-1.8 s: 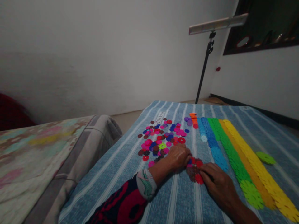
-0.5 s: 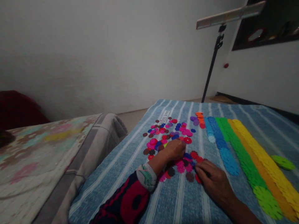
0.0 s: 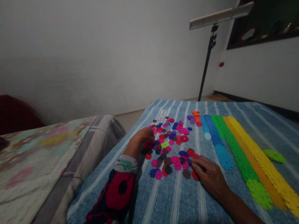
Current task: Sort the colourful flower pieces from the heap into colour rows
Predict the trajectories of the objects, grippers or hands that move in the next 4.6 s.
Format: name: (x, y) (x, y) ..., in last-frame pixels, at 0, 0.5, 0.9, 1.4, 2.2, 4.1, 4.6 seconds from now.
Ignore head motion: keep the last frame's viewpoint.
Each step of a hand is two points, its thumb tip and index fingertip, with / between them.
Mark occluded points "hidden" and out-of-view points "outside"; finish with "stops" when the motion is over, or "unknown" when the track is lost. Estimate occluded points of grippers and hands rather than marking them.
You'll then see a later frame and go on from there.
left hand: (152, 142)/(153, 139) (151, 140)/(152, 141) (150, 135)/(150, 136) (158, 132)/(160, 135) (183, 135)/(181, 137) unknown

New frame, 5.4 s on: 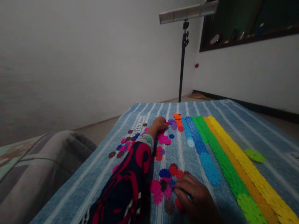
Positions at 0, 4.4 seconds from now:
red flower piece: (166, 124) (143, 175)
left hand: (167, 127)/(166, 124) (122, 158)/(125, 155)

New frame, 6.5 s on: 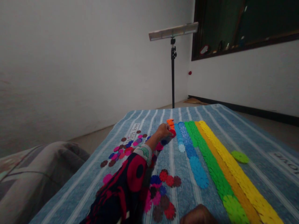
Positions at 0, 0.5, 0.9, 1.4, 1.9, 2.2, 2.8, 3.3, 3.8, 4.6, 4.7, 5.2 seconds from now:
left hand: (172, 136)/(170, 133) (171, 137)/(170, 134) (168, 136)/(168, 134) (143, 153)/(144, 156) (128, 163)/(129, 165) (118, 160)/(121, 160) (118, 161)/(120, 162) (118, 162)/(120, 162) (116, 163)/(117, 164) (118, 165)/(120, 165) (121, 165)/(124, 164) (133, 165)/(134, 167)

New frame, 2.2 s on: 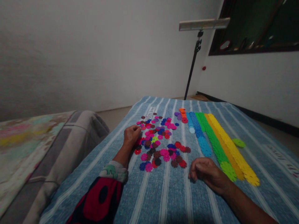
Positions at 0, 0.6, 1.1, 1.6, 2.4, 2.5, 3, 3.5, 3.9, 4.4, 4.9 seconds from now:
left hand: (140, 128)/(141, 130) (139, 129)/(140, 130) (139, 130)/(140, 131) (139, 130)/(139, 131) (140, 132)/(141, 133) (142, 132)/(143, 132) (151, 134)/(151, 136) (150, 133)/(151, 133) (152, 130)/(154, 130) (156, 131)/(157, 132) (157, 131)/(159, 129)
right hand: (195, 165)/(192, 173) (187, 149)/(185, 152) (180, 146)/(179, 148) (177, 150)/(176, 149) stops

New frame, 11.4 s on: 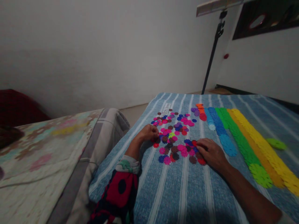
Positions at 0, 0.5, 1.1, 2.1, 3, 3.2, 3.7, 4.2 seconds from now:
red flower piece: hidden hidden hidden (157, 133) (182, 123) (187, 120) (201, 116) (201, 116)
left hand: (158, 136)/(157, 137) (152, 136)/(152, 136) (158, 141)/(157, 134) (158, 136)/(157, 134) unknown

